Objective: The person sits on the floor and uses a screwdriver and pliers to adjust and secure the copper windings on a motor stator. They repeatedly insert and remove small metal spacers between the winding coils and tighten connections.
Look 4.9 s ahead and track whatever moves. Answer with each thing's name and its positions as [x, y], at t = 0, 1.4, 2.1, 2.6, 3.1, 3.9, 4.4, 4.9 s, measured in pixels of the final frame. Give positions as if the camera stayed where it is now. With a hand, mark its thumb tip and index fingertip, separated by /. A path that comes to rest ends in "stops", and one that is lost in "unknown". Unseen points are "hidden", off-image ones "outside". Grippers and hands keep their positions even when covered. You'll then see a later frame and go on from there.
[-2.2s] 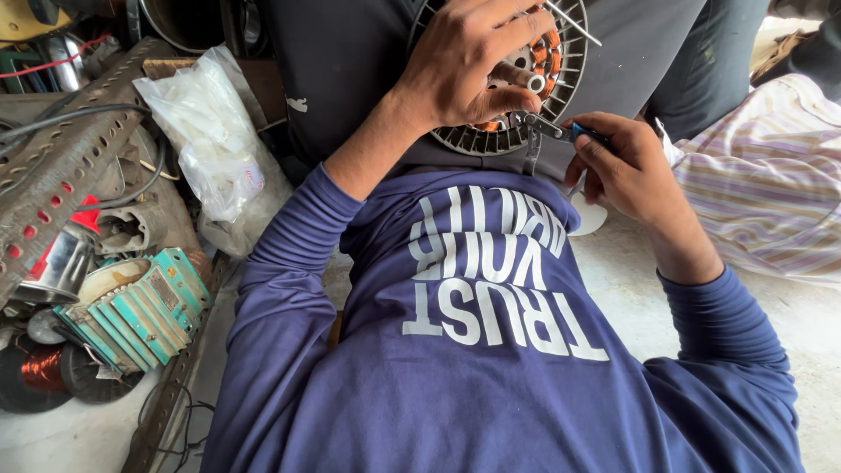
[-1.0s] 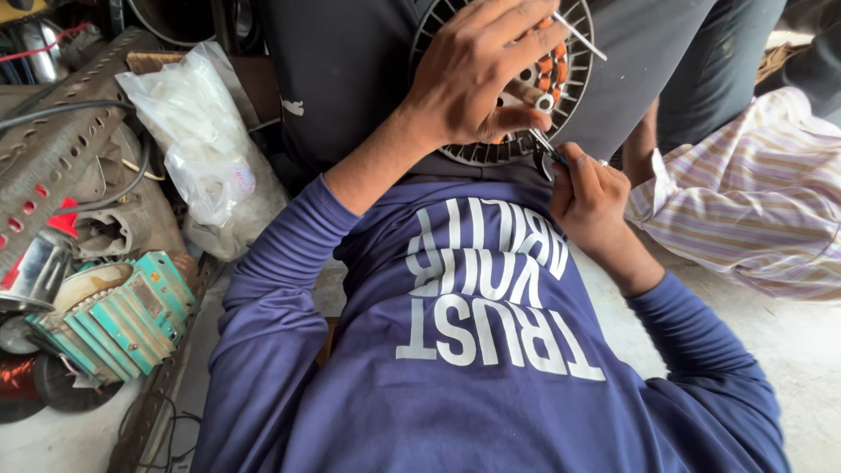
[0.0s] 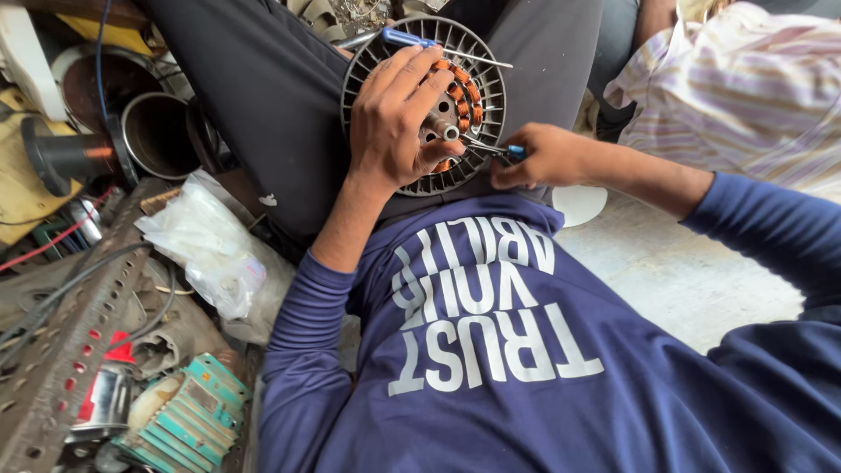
motor stator with copper windings and shaft: [434, 113] [446, 113] [448, 112] [455, 107] [448, 114] [446, 106] [443, 114] [441, 112]
blue-handled pliers: [502, 152] [499, 163] [501, 152] [504, 153] [500, 155] [487, 140] [490, 147] [487, 140]
left hand: [463, 148]/[447, 68] [481, 152]/[454, 63] [482, 147]/[457, 57] [488, 147]/[456, 76] [480, 146]/[454, 60] [478, 154]/[455, 62] [469, 163]/[441, 59] [469, 142]/[445, 86]
right hand: [500, 184]/[502, 175] [502, 187]/[511, 174] [495, 174]/[497, 169] [482, 185]/[502, 164] [495, 170]/[519, 164] [500, 160]/[506, 138] [498, 164]/[498, 145] [491, 145]/[496, 133]

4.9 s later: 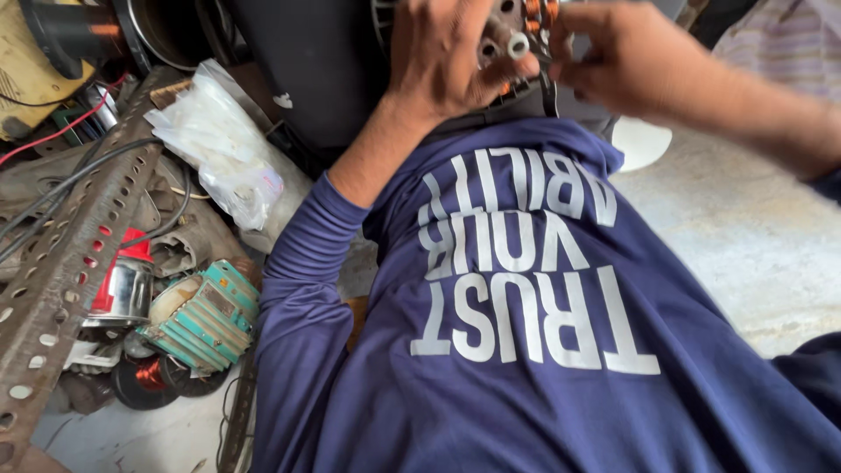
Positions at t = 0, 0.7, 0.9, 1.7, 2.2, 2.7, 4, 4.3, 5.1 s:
motor stator with copper windings and shaft: [499, 24] [501, 27] [501, 26] [515, 30] [501, 29] [503, 14] [516, 16] [518, 17] [517, 23]
blue-handled pliers: [548, 68] [561, 93] [555, 93] [553, 99] [554, 93] [549, 71] [539, 92] [546, 91] [534, 100]
left hand: [528, 68]/outside [530, 88]/outside [531, 87]/outside [539, 101]/outside [524, 96]/outside [524, 94]/outside [543, 85]/outside [539, 86]/outside [535, 49]/outside
right hand: [551, 76]/[561, 61] [543, 121]/[549, 91] [544, 138]/[531, 131] [521, 108]/[563, 117] [548, 110]/[564, 107] [567, 85]/[571, 69] [543, 113]/[554, 97] [554, 116]/[552, 81] [565, 172]/[556, 90]

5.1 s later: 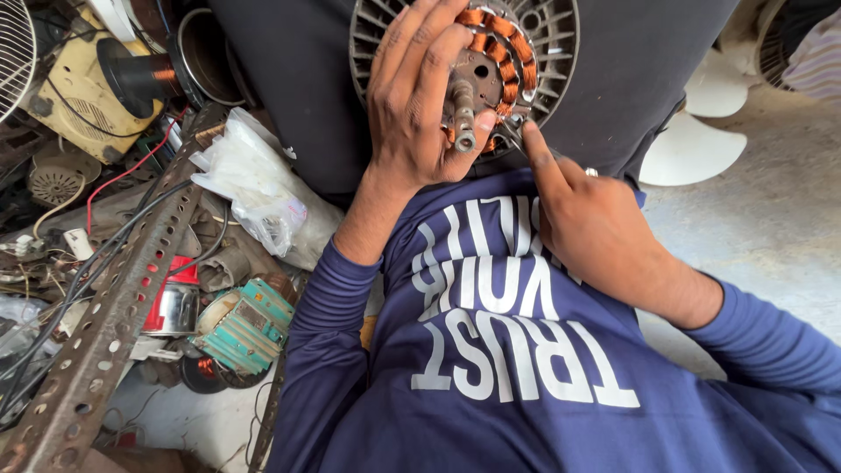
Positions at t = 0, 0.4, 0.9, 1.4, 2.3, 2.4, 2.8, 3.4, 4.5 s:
motor stator with copper windings and shaft: [473, 79] [481, 93] [489, 100] [492, 104] [481, 80] [483, 87] [487, 83] [484, 83] [481, 86]
blue-handled pliers: [516, 137] [678, 19] hidden hidden hidden hidden hidden hidden hidden
orange-handled scissors: hidden hidden hidden hidden [567, 165] [564, 171] [560, 162] [551, 164] [550, 163]
left hand: [492, 105]/[468, 27] [526, 150]/[472, 66] [516, 135]/[487, 73] [516, 133]/[488, 81] [505, 120]/[488, 71] [510, 123]/[490, 74] [510, 126]/[494, 91] [509, 124]/[493, 101] [507, 124]/[493, 100]
right hand: [554, 209]/[538, 127] [681, 65]/[663, 22] outside outside [597, 200]/[564, 184] [594, 203]/[563, 187] [583, 197]/[554, 178] [565, 199]/[541, 174] [563, 199]/[549, 182]

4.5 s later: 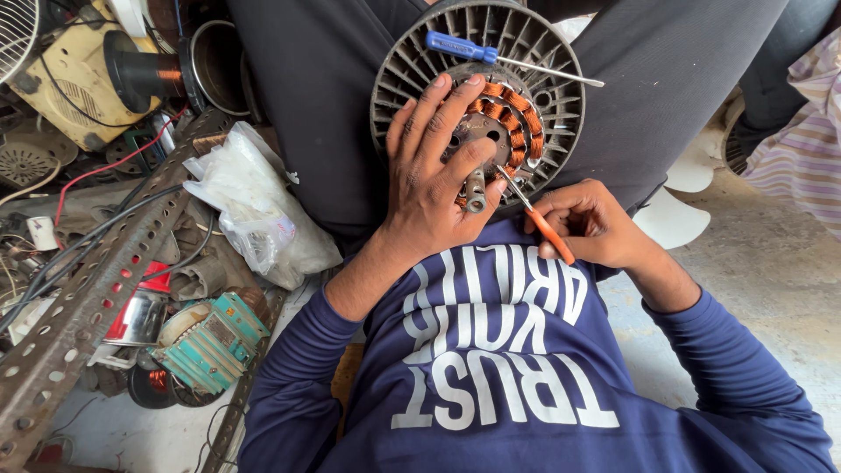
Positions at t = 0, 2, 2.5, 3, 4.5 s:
motor stator with copper windings and shaft: [482, 139] [460, 166] [447, 134] [476, 149] [444, 147]
blue-handled screwdriver: [503, 59] [503, 59] [503, 59] [503, 59] [551, 57]
left hand: [502, 176]/[491, 154] [475, 199]/[473, 164] [459, 153]/[462, 128] [433, 70]/[465, 80] [439, 116]/[438, 60]

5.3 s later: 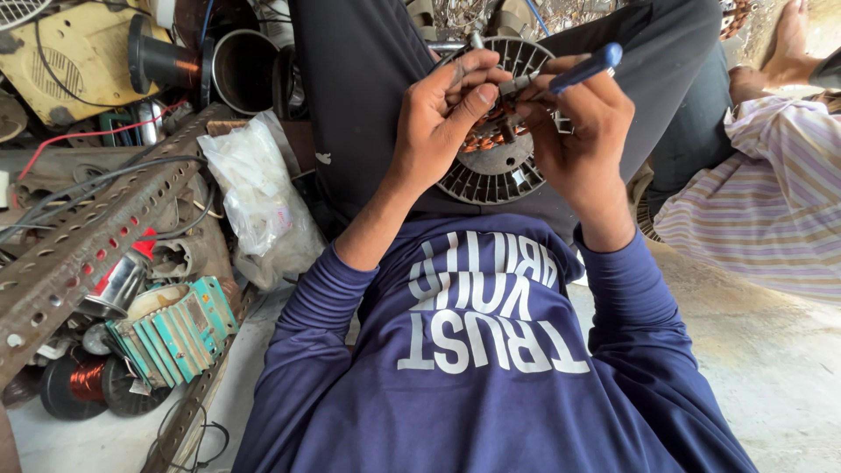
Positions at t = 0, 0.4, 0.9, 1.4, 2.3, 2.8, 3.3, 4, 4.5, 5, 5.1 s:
motor stator with copper windings and shaft: [506, 105] [506, 101] [499, 107] [503, 105] [499, 112] [499, 112] [495, 103] [494, 101] [490, 99] [496, 97] [499, 92]
blue-handled screwdriver: [555, 84] [568, 131] [636, 131] [554, 133] [561, 102] stops
left hand: [490, 91]/[494, 54] [485, 84]/[491, 47] [455, 111]/[447, 67] [496, 170]/[494, 157] [507, 228]/[512, 193] [447, 140]/[441, 68] [441, 73]/[462, 27] [448, 76]/[470, 47] [473, 64]/[481, 39] [490, 70]/[500, 31] [489, 68]/[499, 31]
right hand: [527, 100]/[534, 92] [521, 123]/[532, 126] [563, 139]/[574, 138] [547, 161]/[556, 154] [635, 98]/[603, 149] unknown

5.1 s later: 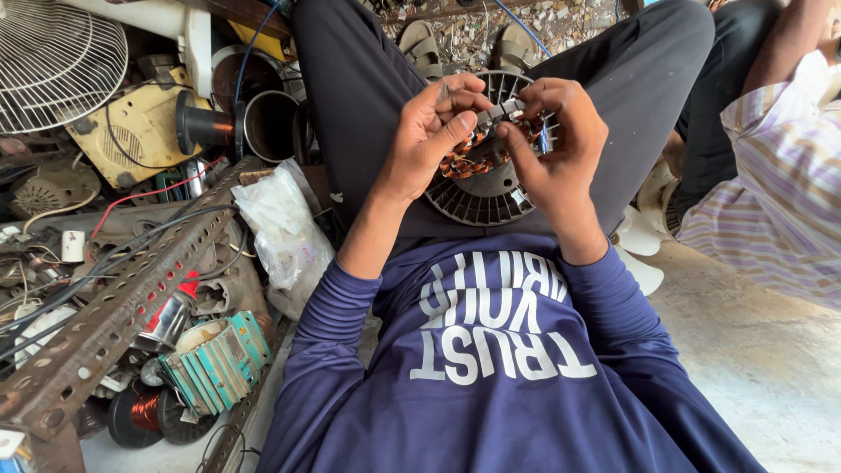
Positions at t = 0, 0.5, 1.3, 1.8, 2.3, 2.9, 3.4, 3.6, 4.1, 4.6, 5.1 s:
motor stator with copper windings and shaft: [489, 135] [490, 140] [497, 157] [504, 151] [505, 156] [505, 160] [498, 169] [499, 171] [480, 143] [486, 131] [485, 130]
left hand: [473, 118]/[480, 85] [471, 122]/[480, 99] [501, 138]/[506, 109] [486, 137]/[499, 114] [488, 142]/[500, 120] [486, 151]/[489, 122] [488, 194]/[458, 119] [496, 223]/[465, 123] [494, 184]/[502, 155] [492, 168]/[477, 166] [482, 159]/[482, 148]
right hand: [502, 125]/[528, 112] [504, 130]/[530, 106] [529, 162]/[549, 138] [505, 161]/[515, 160] [507, 164]/[519, 165] [507, 173]/[517, 175] [514, 201]/[531, 206] [515, 203]/[532, 209] [598, 69]/[624, 69] [555, 134]/[581, 102] [547, 181]/[562, 156]

